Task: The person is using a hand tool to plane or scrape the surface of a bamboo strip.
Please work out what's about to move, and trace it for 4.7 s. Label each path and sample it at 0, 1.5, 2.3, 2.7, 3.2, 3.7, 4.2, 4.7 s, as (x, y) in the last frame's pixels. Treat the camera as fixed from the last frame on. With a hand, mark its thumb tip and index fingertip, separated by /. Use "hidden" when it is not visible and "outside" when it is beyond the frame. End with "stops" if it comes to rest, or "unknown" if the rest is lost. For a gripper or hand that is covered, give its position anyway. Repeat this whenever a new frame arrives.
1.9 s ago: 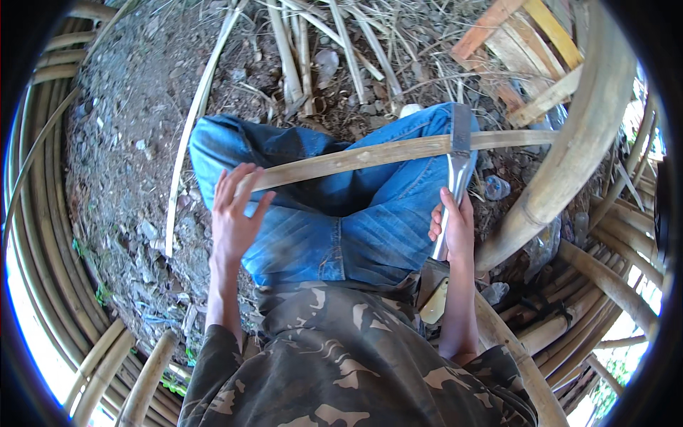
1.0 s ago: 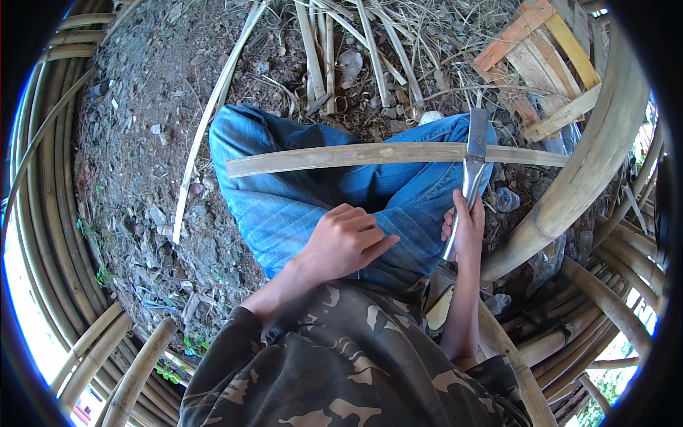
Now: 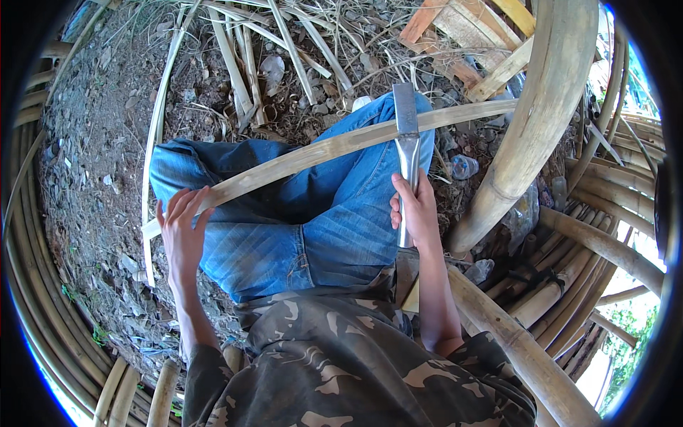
flat bamboo strip: (329, 148) (318, 151) (310, 155) (306, 157) (286, 164) (276, 168) (271, 169) (275, 163)
metal-handled knife: (408, 157) (407, 155) (407, 156) (407, 157) (400, 163) (410, 163) (417, 159) (461, 146)
left hand: (211, 210)/(207, 188) (308, 210)/(295, 162) unknown
right hand: (394, 174)/(398, 181) (394, 172)/(397, 178) (394, 172)/(398, 178) (393, 172)/(398, 176) (388, 184)/(393, 189) (403, 181)/(402, 186) (407, 178)/(401, 186) (436, 164)/(427, 167)

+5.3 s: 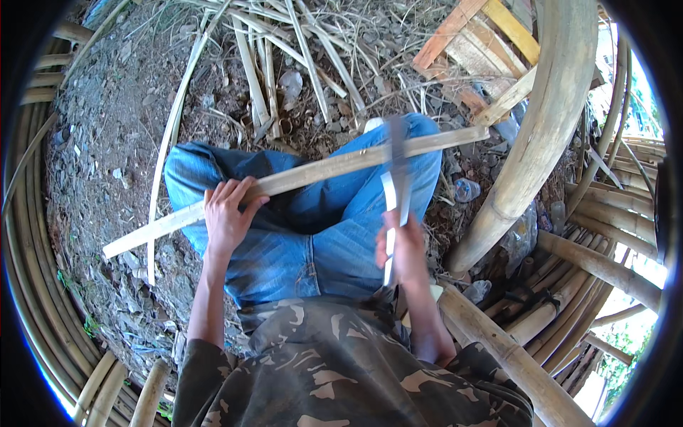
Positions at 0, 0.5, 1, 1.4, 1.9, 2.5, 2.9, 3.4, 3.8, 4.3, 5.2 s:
flat bamboo strip: (293, 177) (293, 176) (291, 178) (290, 179) (296, 178) (292, 179) (293, 175) (306, 171) (310, 169) stops
metal-handled knife: (396, 192) (429, 194) (392, 193) (450, 181) (355, 201) (411, 176) (417, 177) (414, 179) (399, 186) (397, 193) (422, 184)
left hand: (264, 198)/(251, 178) (269, 197)/(254, 178) (268, 197)/(253, 177) (270, 198)/(257, 177) (272, 198)/(258, 176) (252, 205)/(239, 178) (221, 211)/(209, 194) (225, 212)/(215, 191) (235, 206)/(225, 183) (246, 202)/(231, 177) unknown
right hand: (393, 211)/(390, 214) (397, 211)/(390, 216) (389, 216)/(382, 220) (425, 198)/(416, 200) (359, 220)/(358, 225) (399, 192)/(394, 197) (411, 188)/(405, 194) (408, 190)/(404, 196) (398, 198)/(394, 204) (393, 211)/(388, 214) (397, 203)/(392, 209)

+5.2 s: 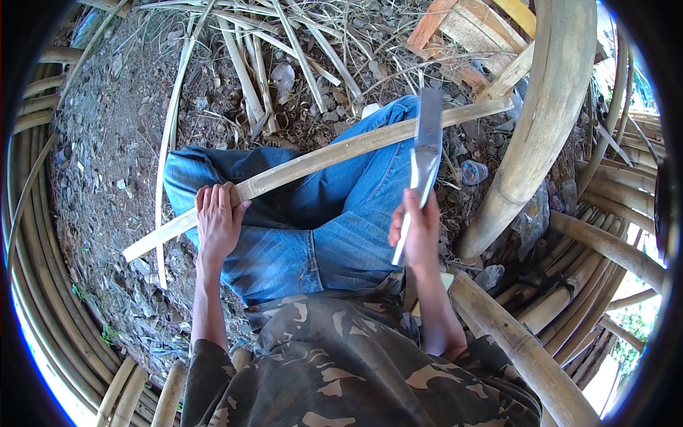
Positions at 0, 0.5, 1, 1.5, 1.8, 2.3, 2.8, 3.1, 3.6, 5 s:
flat bamboo strip: (310, 162) (309, 162) (299, 168) (279, 176) (279, 176) (279, 176) (281, 175) (281, 174) (281, 174) (296, 167)
metal-handled knife: (423, 171) (365, 188) (376, 180) (379, 178) (381, 177) (380, 178) (379, 177) (379, 178) (379, 178) (276, 202)
right hand: (398, 193)/(394, 198) (361, 212)/(360, 212) (366, 203)/(372, 210) (371, 197)/(374, 207) (373, 196)/(375, 203) (372, 196)/(374, 205) (372, 196)/(375, 206) (372, 196)/(374, 206) (371, 196)/(374, 206) (304, 240)/(313, 215)

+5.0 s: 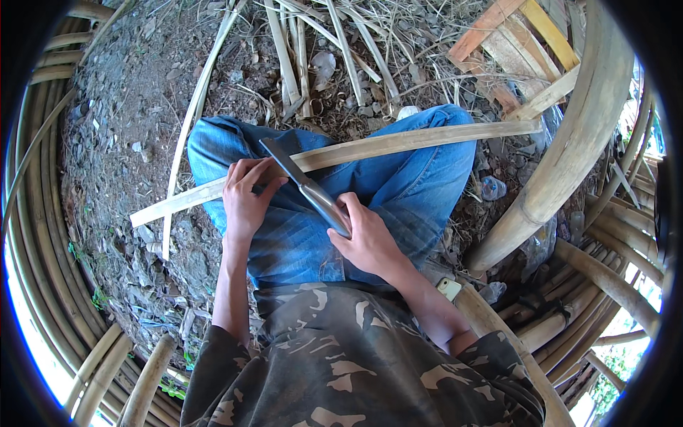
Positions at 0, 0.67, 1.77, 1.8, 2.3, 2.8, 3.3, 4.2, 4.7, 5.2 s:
flat bamboo strip: (331, 155) (330, 156) (332, 162) (331, 162) (339, 160) (335, 161) (332, 166) (330, 167) (328, 166) (310, 179)
metal-handled knife: (306, 186) (304, 188) (295, 195) (295, 195) (306, 193) (300, 196) (311, 193) (304, 199) (396, 177) (287, 204)
left hand: (281, 182)/(271, 160) (275, 183)/(266, 162) (287, 189)/(263, 168) (288, 189)/(263, 169) (286, 185)/(264, 163) (280, 187)/(264, 165) (269, 190)/(265, 160) (277, 188)/(262, 164) (285, 185)/(270, 163) (227, 202)/(218, 181)
right hand: (329, 228)/(342, 204) (316, 222)/(337, 211) (301, 214)/(315, 208) (301, 214)/(315, 208) (311, 213)/(322, 207) (307, 214)/(320, 208) (318, 212)/(329, 207) (313, 217)/(324, 209) (384, 190)/(394, 197) (299, 222)/(312, 211)

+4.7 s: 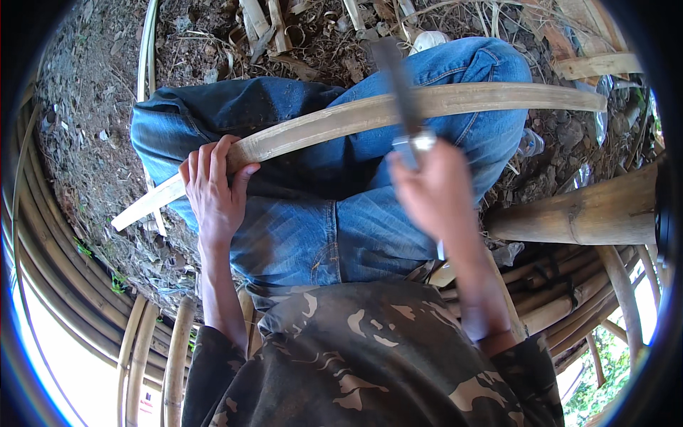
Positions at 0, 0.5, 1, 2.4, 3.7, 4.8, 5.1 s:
flat bamboo strip: (315, 127) (296, 140) (294, 134) (285, 135) (282, 138) stops
metal-handled knife: (414, 144) (266, 186) (322, 164) (294, 170) (473, 156) (466, 170) (445, 176)
left hand: (259, 160)/(234, 135) (198, 188)/(181, 167) (201, 184)/(187, 162) (240, 169)/(220, 136) (254, 162)/(240, 132) stops
right hand: (397, 163)/(410, 173) (284, 208)/(299, 191) (329, 184)/(346, 177) (302, 195)/(319, 176) (469, 130)/(459, 143) (466, 133)/(453, 150) (453, 139)/(439, 155)

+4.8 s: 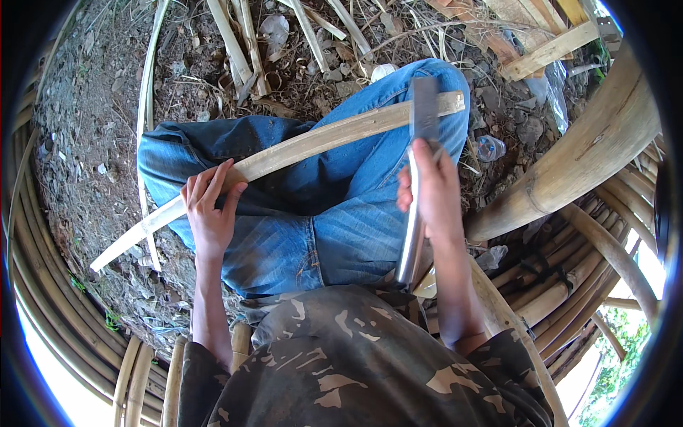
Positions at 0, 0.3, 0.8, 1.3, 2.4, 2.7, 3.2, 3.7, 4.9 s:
flat bamboo strip: (267, 160) (263, 162) (257, 164) (257, 165) (255, 155) (251, 146) (255, 163) stops
metal-handled knife: (420, 171) (404, 179) (388, 178) (317, 201) (468, 184) (466, 186) (473, 184) (488, 180) (470, 177)
left hand: (243, 184)/(230, 159) (244, 184)/(231, 160) (246, 181)/(233, 157) (247, 182)/(233, 157) (203, 195)/(192, 170) (216, 182)/(207, 158) (230, 186)/(221, 162) (247, 181)/(233, 155) (259, 178)/(245, 152)
right hand: (414, 140)/(407, 158) (404, 147)/(397, 164) (371, 154)/(369, 171) (311, 185)/(316, 199) (467, 168)/(466, 163) (468, 168)/(463, 164) (468, 180)/(472, 160) (487, 170)/(480, 165) (463, 161)/(456, 163)

